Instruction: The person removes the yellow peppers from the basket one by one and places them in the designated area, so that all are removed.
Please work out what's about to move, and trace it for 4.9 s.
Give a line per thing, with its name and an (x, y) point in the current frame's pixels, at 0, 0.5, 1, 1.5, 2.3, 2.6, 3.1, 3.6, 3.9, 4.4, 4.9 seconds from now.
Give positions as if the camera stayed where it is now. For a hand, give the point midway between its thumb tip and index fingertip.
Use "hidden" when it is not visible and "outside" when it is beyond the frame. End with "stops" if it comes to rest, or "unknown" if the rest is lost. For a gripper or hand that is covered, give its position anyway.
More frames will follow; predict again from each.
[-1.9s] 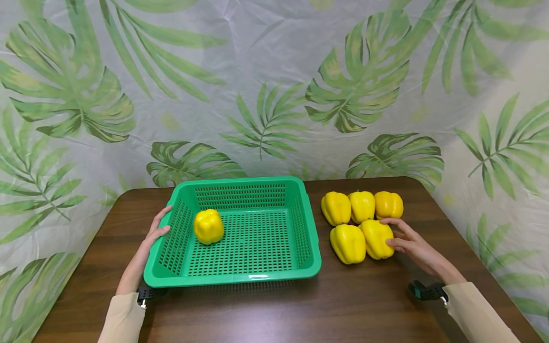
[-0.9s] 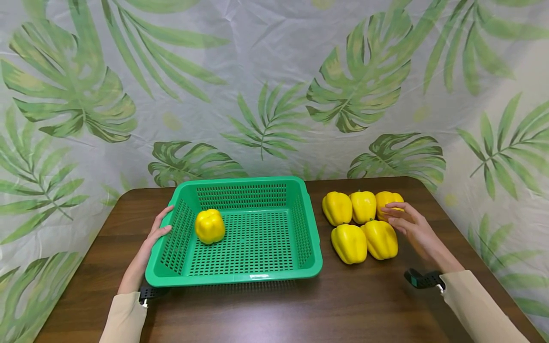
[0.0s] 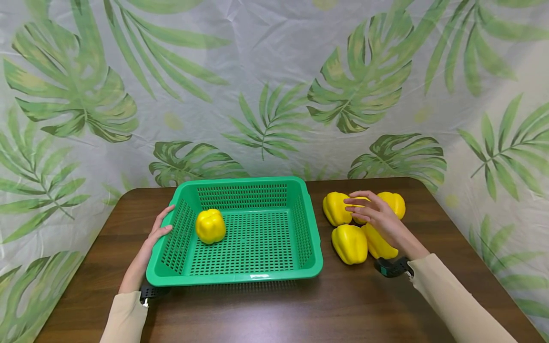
right hand: (355, 201) (334, 200) (310, 197) (286, 194) (250, 203) (241, 207) (225, 217) (217, 220) (211, 219) (206, 220) (211, 224)

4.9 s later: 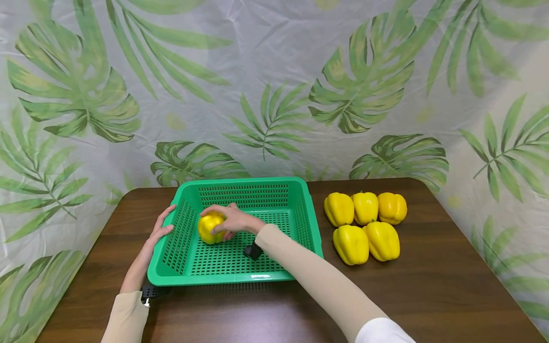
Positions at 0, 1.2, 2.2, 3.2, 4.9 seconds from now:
yellow bell pepper: (212, 228) (219, 229) (234, 226) (238, 223) (261, 209)
right hand: (212, 224) (217, 217) (233, 219) (239, 214) (265, 200)

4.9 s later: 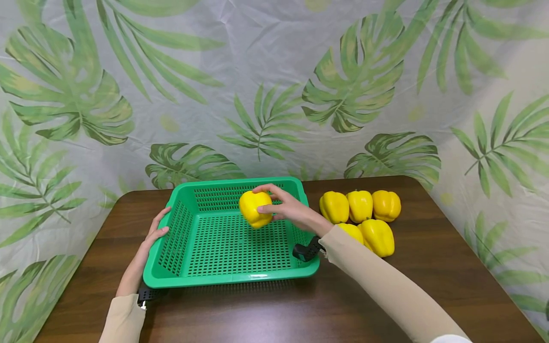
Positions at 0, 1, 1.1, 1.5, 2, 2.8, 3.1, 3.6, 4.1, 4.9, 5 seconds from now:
yellow bell pepper: (256, 209) (275, 205) (278, 205) (287, 204) (298, 203) (318, 205) (329, 206) (345, 207) (359, 208) (380, 208) (384, 208)
right hand: (260, 200) (280, 194) (282, 193) (292, 193) (304, 192) (326, 194) (336, 194) (353, 195) (367, 198) (389, 197) (393, 198)

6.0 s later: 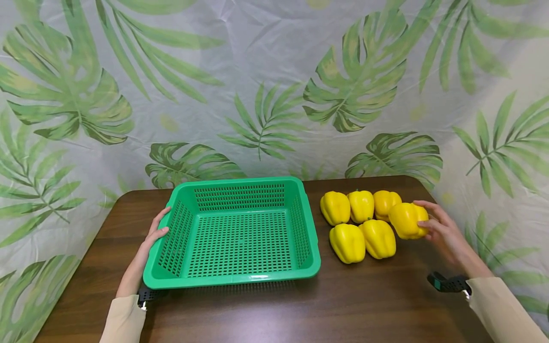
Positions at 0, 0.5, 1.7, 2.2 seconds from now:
yellow bell pepper: (409, 221) (409, 230) (404, 233) (405, 232)
right hand: (418, 210) (417, 219) (412, 220) unknown

